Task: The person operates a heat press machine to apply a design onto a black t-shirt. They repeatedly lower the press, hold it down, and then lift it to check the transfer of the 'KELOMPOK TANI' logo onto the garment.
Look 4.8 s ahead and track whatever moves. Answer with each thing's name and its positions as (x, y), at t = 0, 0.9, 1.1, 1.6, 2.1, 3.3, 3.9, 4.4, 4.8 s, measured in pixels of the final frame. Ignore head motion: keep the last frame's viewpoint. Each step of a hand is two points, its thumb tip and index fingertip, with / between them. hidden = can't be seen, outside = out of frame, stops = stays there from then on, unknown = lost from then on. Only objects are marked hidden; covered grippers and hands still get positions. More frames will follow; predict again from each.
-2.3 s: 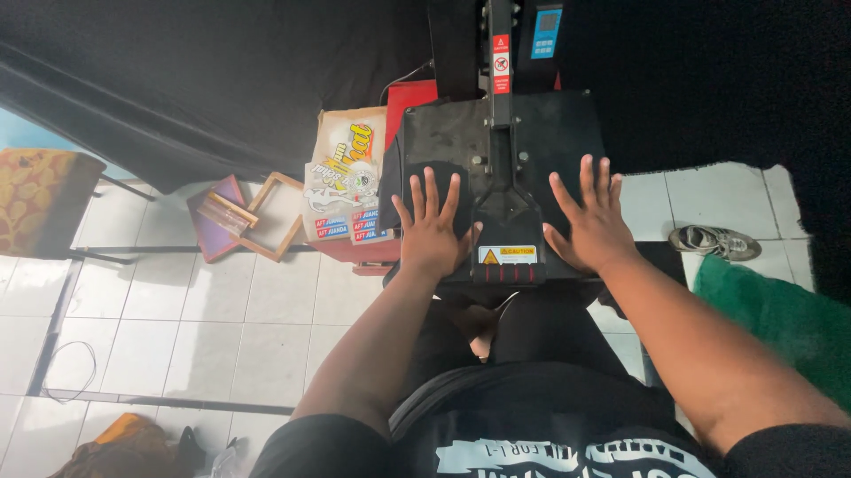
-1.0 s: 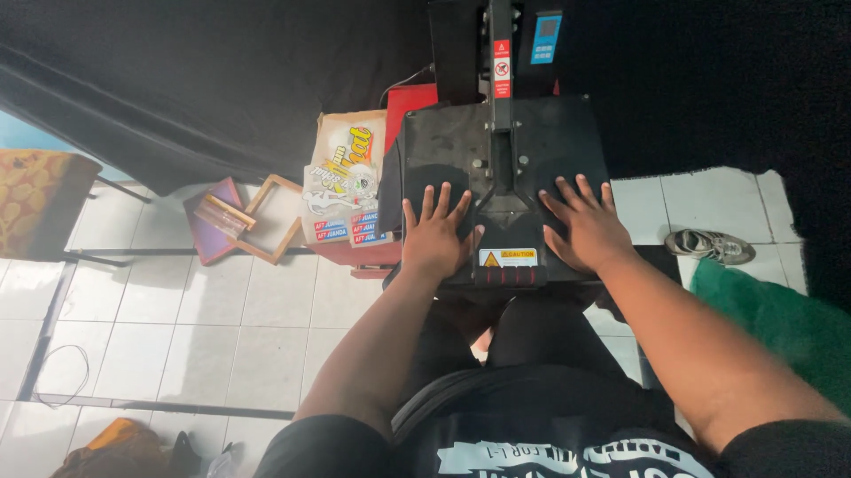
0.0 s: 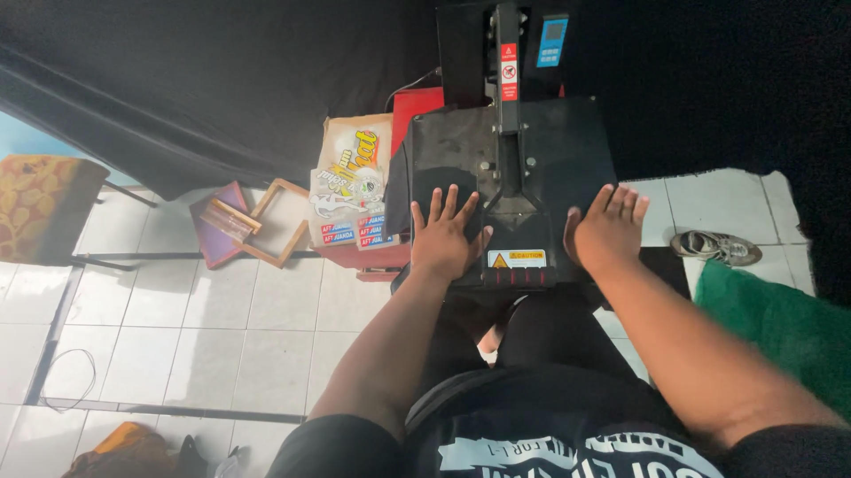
left hand: (489, 230)/(474, 195) (469, 205)/(430, 183) (471, 212)/(434, 187) (474, 253)/(447, 219) (498, 221)/(457, 183) (498, 222)/(459, 184) (500, 222)/(459, 185) (493, 258)/(463, 212) (497, 223)/(466, 184)
right hand: (569, 208)/(602, 186) (549, 229)/(545, 198) (549, 226)/(557, 190) (553, 244)/(569, 209) (546, 214)/(559, 172) (547, 243)/(566, 203) (531, 217)/(555, 177) stops

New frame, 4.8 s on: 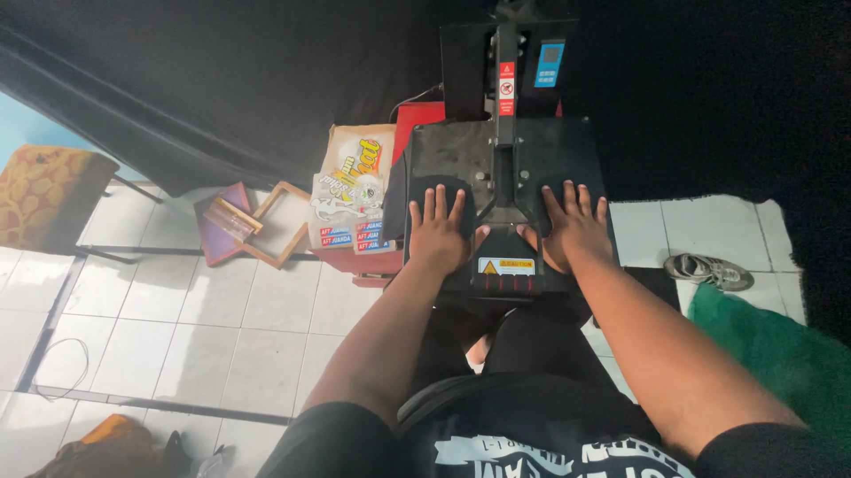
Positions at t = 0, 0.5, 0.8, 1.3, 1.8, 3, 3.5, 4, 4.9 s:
left hand: (487, 234)/(460, 196) (482, 252)/(456, 214) (486, 235)/(458, 197) (477, 232)/(459, 198) (477, 231)/(460, 198) (475, 231)/(457, 199) (467, 290)/(468, 254) (462, 273)/(458, 242) (458, 242)/(439, 216)
right hand: (522, 228)/(545, 192) (520, 225)/(544, 190) (522, 228)/(545, 192) (529, 262)/(551, 221) (565, 278)/(584, 244) (540, 251)/(538, 215) (537, 247)/(534, 213) (534, 244)/(533, 212) (511, 310)/(508, 274)

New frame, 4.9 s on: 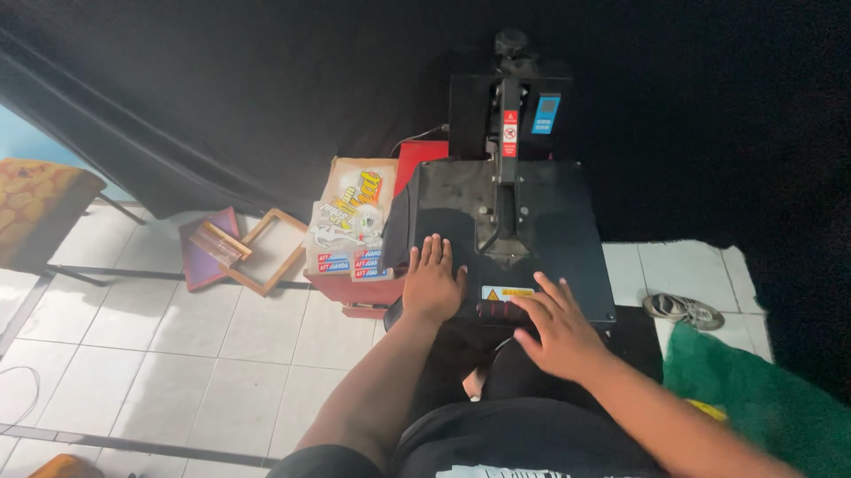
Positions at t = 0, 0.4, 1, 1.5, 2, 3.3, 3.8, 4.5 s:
black heat press lid with handle: (505, 235) (507, 238) (505, 235) (505, 236) (504, 231) (529, 165) (531, 161) (535, 170)
left hand: (464, 267)/(445, 243) (464, 268)/(446, 243) (463, 265)/(444, 240) (463, 267)/(445, 241) (427, 291)/(429, 283) (402, 163)/(415, 162) (424, 277)/(434, 322) (399, 456)/(491, 453)
right hand: (514, 335)/(512, 300) (523, 318)/(522, 296) (522, 313)/(527, 286) (597, 301)/(591, 280) (610, 299)/(606, 309) (681, 162)/(654, 168) (718, 198)/(696, 176) (562, 278)/(567, 263)

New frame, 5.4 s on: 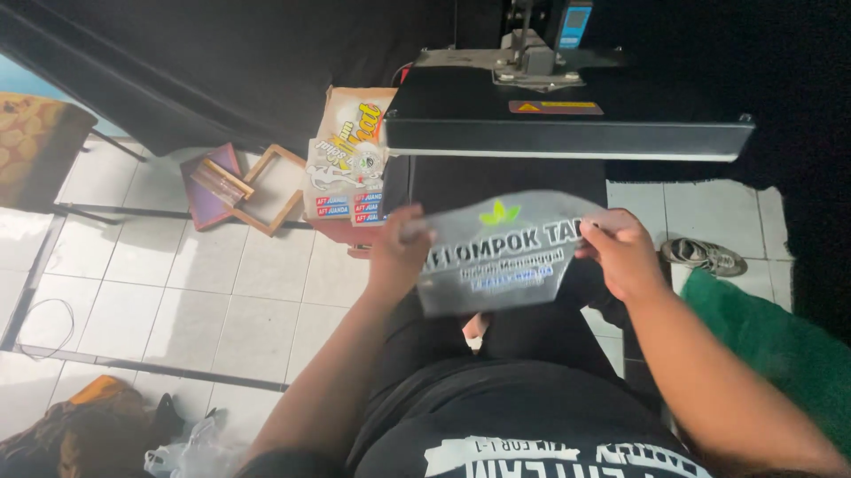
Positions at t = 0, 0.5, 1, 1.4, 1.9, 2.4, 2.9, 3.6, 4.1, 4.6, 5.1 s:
KELOMPOK TANI transfer film: (503, 252) (514, 194) (508, 187) stops
black t-shirt: (499, 193) (498, 245) (503, 238) (506, 241) stops
left hand: (435, 238)/(421, 216) (472, 249)/(460, 209) (470, 231)/(461, 201) (471, 233)/(459, 198) (471, 234)/(454, 199) (471, 233)/(453, 197) (470, 233)/(455, 199) (471, 233)/(452, 196) (398, 202)/(382, 210) (383, 189)/(376, 197) (386, 246)/(386, 249)
right hand: (585, 228)/(597, 219) (535, 230)/(538, 209) (540, 229)/(543, 201) (539, 231)/(547, 200) (540, 230)/(547, 199) (541, 229)/(548, 198) (542, 227)/(549, 198) (542, 229)/(550, 195) (616, 210)/(617, 221) (643, 208)/(639, 204) (627, 271)/(633, 273)

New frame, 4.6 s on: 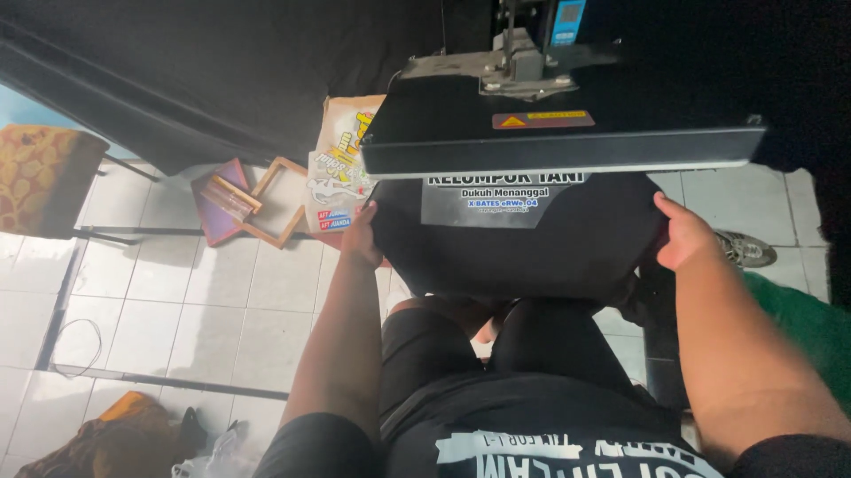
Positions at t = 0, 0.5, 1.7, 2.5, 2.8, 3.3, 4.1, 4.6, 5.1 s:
black heat press lid with handle: (541, 114) (541, 114) (541, 114) (527, 110) (523, 151) (511, 178) (511, 191) stops
left hand: (374, 201)/(369, 208) (381, 258)/(383, 260) (381, 259)/(361, 249) (396, 112)/(372, 119) (406, 166)/(372, 187) (421, 242)/(394, 244) (471, 221)/(453, 188) (474, 232)/(449, 178) (486, 239)/(464, 195)
right hand: (650, 204)/(646, 200) (638, 270)/(644, 272) (673, 247)/(675, 235) (757, 114)/(729, 140) (683, 168)/(687, 186) (620, 245)/(644, 252) (557, 224)/(558, 191) (553, 228)/(559, 182) (550, 234)/(550, 195)

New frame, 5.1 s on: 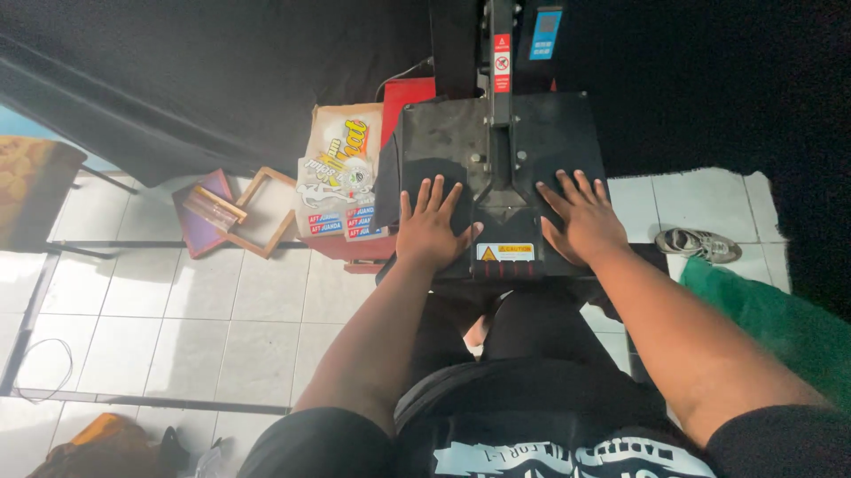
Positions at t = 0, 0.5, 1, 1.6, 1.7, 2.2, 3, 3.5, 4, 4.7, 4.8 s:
right hand: (540, 223)/(538, 187) (544, 222)/(551, 172) (541, 223)/(542, 181) (542, 225)/(538, 188) (542, 226)/(538, 188) (543, 223)/(556, 166) (543, 221)/(552, 167) (540, 223)/(537, 181) (539, 225)/(544, 175) (540, 222)/(549, 167) (537, 223)/(542, 175)

